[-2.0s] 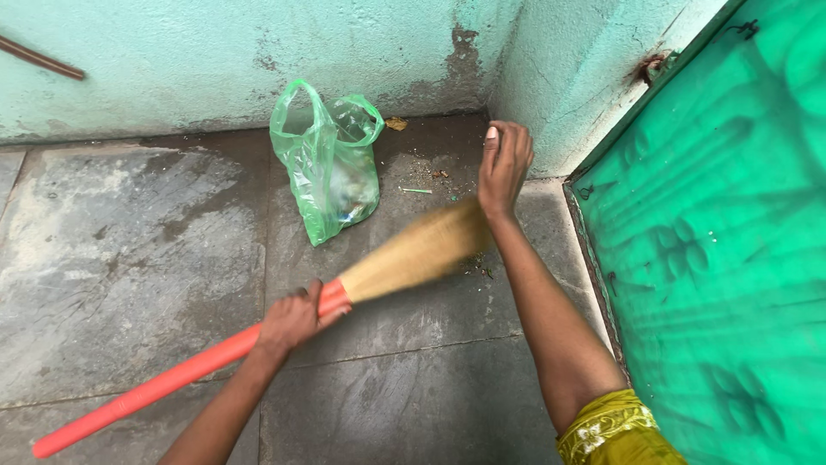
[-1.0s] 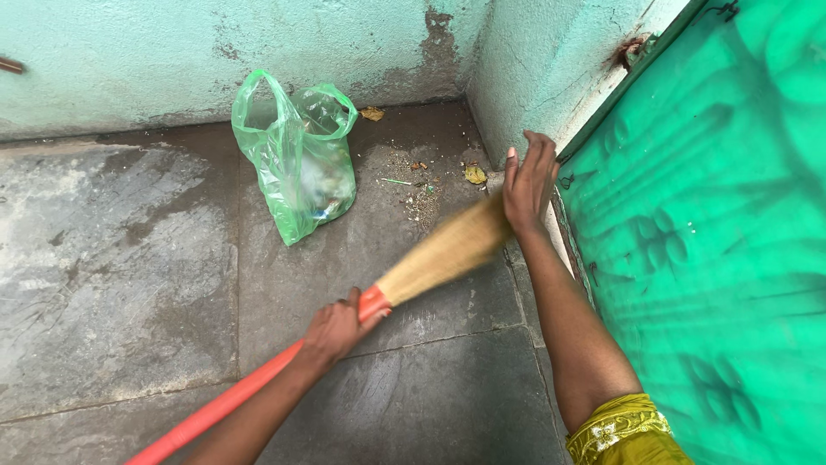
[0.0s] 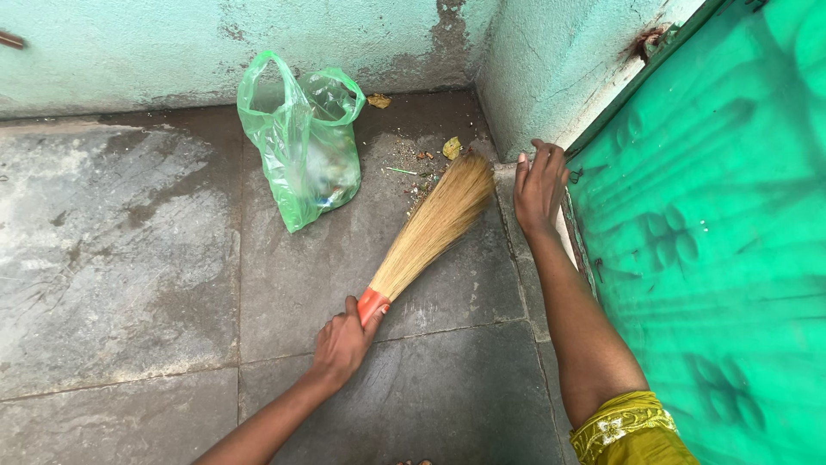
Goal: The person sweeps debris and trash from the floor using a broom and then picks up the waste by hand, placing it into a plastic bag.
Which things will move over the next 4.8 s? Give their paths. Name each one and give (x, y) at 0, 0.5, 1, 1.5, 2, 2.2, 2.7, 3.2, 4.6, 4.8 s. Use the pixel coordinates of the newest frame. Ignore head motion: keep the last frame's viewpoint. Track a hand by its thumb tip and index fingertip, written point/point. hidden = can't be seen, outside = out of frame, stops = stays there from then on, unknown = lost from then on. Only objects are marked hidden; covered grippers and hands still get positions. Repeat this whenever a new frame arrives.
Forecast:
grass broom with red handle: (372, 304) (343, 282) (337, 265) (373, 294) (413, 229) (403, 261) (369, 244) (364, 304) (296, 302) (290, 323)
rounded yellow leaf: (452, 149) (448, 149) (448, 149) (457, 147) (437, 177) (431, 187) (417, 208) stops
thin green stick: (401, 171) (401, 171) (401, 171) (401, 171) (401, 171) (401, 171) (401, 171) (467, 237) (452, 210) (452, 210)
small pile of grit and crumbs: (419, 189) (419, 188) (430, 197) hidden hidden hidden (428, 223) stops
left hand: (379, 308)/(358, 309) (351, 284)/(327, 270) (345, 274)/(324, 266) (383, 305)/(363, 286) (424, 236)/(401, 224) (414, 269)/(393, 254) (382, 251)/(355, 235) (374, 314)/(352, 300) (280, 295)/(295, 325) (283, 311)/(298, 341)
right hand: (522, 156)/(534, 141) (506, 168)/(514, 154) (490, 171)/(498, 158) (503, 170)/(511, 157) (512, 171)/(520, 160) (512, 173)/(520, 162) (508, 173)/(515, 162) (521, 176)/(529, 167) (494, 153)/(492, 140) (474, 180)/(485, 162)

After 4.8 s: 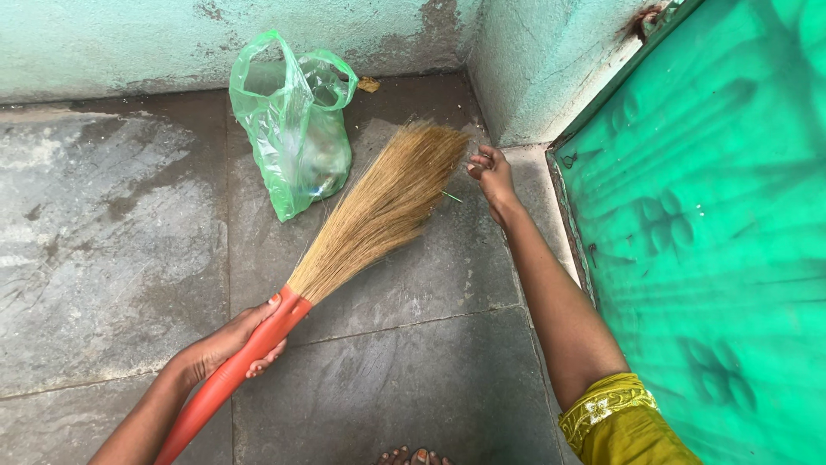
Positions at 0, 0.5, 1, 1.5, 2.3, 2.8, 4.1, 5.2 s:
grass broom with red handle: (287, 307) (234, 336) (96, 405) (121, 403) (132, 419) stops
green plastic bag: (293, 125) (293, 125) (293, 125) (293, 125) (318, 131) (316, 128) (344, 165) (346, 172)
rounded yellow leaf: (411, 193) (411, 193) (411, 193) (411, 193) (417, 211) (413, 217) (416, 221) (437, 230)
thin green stick: (452, 196) (445, 196) (440, 189) (439, 192) (424, 197) (414, 200) hidden (433, 201)
left hand: (278, 296)/(293, 327) (220, 330)/(226, 360) (102, 435)/(107, 414) (110, 364)/(113, 357) (373, 161)/(337, 137) (280, 155)/(290, 80) (307, 186)/(297, 114) (313, 198)/(311, 130)
right hand: (471, 164)/(481, 146) (446, 187)/(446, 192) (441, 180)/(437, 173) (444, 185)/(455, 171) (434, 185)/(434, 174) (433, 200)/(421, 186) (425, 207)/(438, 185) (434, 218)/(432, 213)

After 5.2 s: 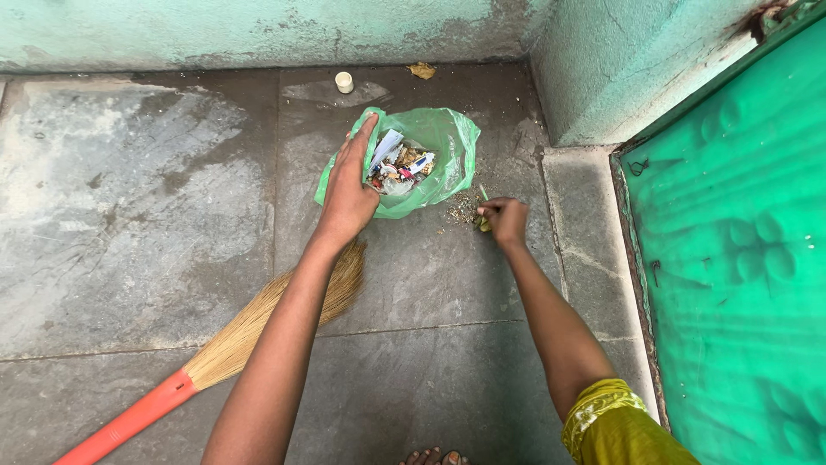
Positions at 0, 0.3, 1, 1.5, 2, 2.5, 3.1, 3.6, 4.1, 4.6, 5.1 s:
green plastic bag: (405, 163) (403, 163) (399, 162) (389, 164) (376, 160) (377, 161) (383, 160) (385, 161) (391, 159) stops
rounded yellow leaf: (484, 223) (500, 165) (400, 176) stops
thin green stick: (484, 194) (518, 129) hidden hidden (367, 164) (367, 164) (367, 164) (367, 164) hidden hidden hidden
small pile of grit and crumbs: (462, 211) (462, 211) (462, 211) (464, 208) (447, 215) (452, 211) (450, 215) (449, 218) (461, 212) (427, 136) (397, 175)
left hand: (368, 188)/(374, 115) (371, 190)/(370, 113) (354, 185)/(344, 103) (329, 180)/(314, 102) (316, 165)/(294, 88) (318, 157)/(293, 92) (315, 174)/(299, 103) (322, 182)/(312, 105) (333, 199)/(339, 119) (369, 194)/(376, 113) (351, 204)/(362, 122)
right hand: (483, 212)/(481, 206) (505, 153)/(509, 145) (518, 178)/(508, 147) (459, 201)/(497, 186) (459, 180)/(471, 157) (470, 200)/(466, 191) (435, 210)/(432, 202) (462, 232)/(443, 217) (469, 204)/(466, 194) (434, 132)/(432, 110) (425, 161)/(407, 149)

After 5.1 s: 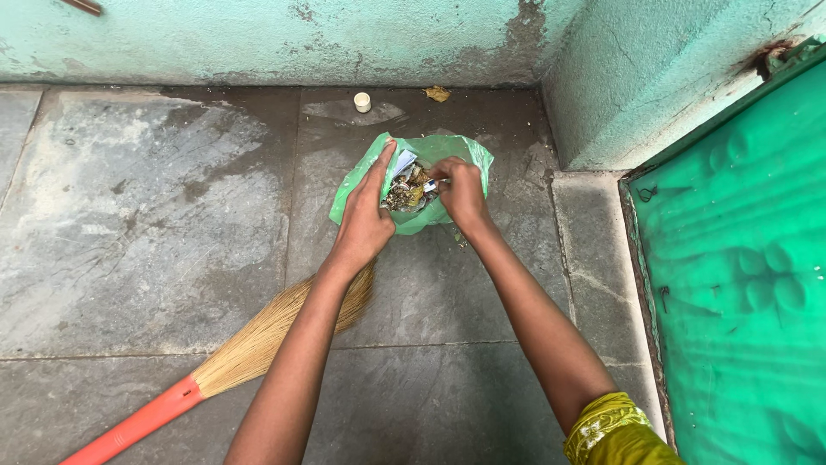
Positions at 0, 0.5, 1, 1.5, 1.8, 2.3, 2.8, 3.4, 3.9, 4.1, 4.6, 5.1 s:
green plastic bag: (410, 183) (419, 179) (403, 175) (405, 174) (419, 176) (428, 183) (419, 182) (422, 182) (404, 172) (401, 174) (414, 177) (418, 181)
left hand: (375, 216)/(391, 140) (372, 199)/(365, 124) (344, 199)/(325, 131) (354, 195)/(341, 122) (364, 212)/(374, 137) (382, 217)/(394, 144) (383, 223)/(400, 147) (381, 212)/(385, 136) (347, 198)/(336, 129) (348, 198)/(334, 131) (365, 203)/(356, 130) (378, 217)/(385, 142)
right hand: (446, 180)/(429, 168) (481, 253)/(506, 226) (457, 234)/(464, 212) (483, 264)/(465, 247) (488, 261)/(478, 252) (494, 201)/(491, 196) (421, 161)/(421, 155) (486, 271)/(520, 249) (459, 234)/(466, 216) (476, 261)/(466, 240) (498, 275)/(489, 266) (501, 173)/(493, 169)

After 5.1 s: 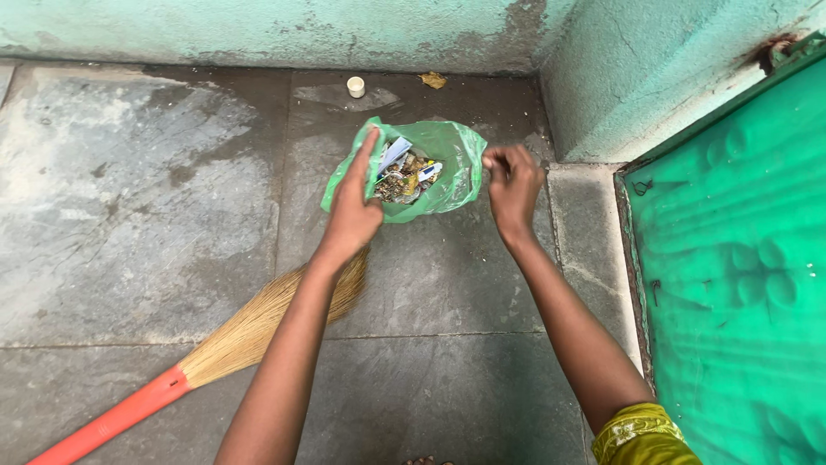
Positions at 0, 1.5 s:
green plastic bag: (410, 168) (359, 173)
left hand: (369, 205)/(376, 126) (290, 146)/(241, 76)
right hand: (496, 161)/(487, 156) (452, 168)/(450, 167)

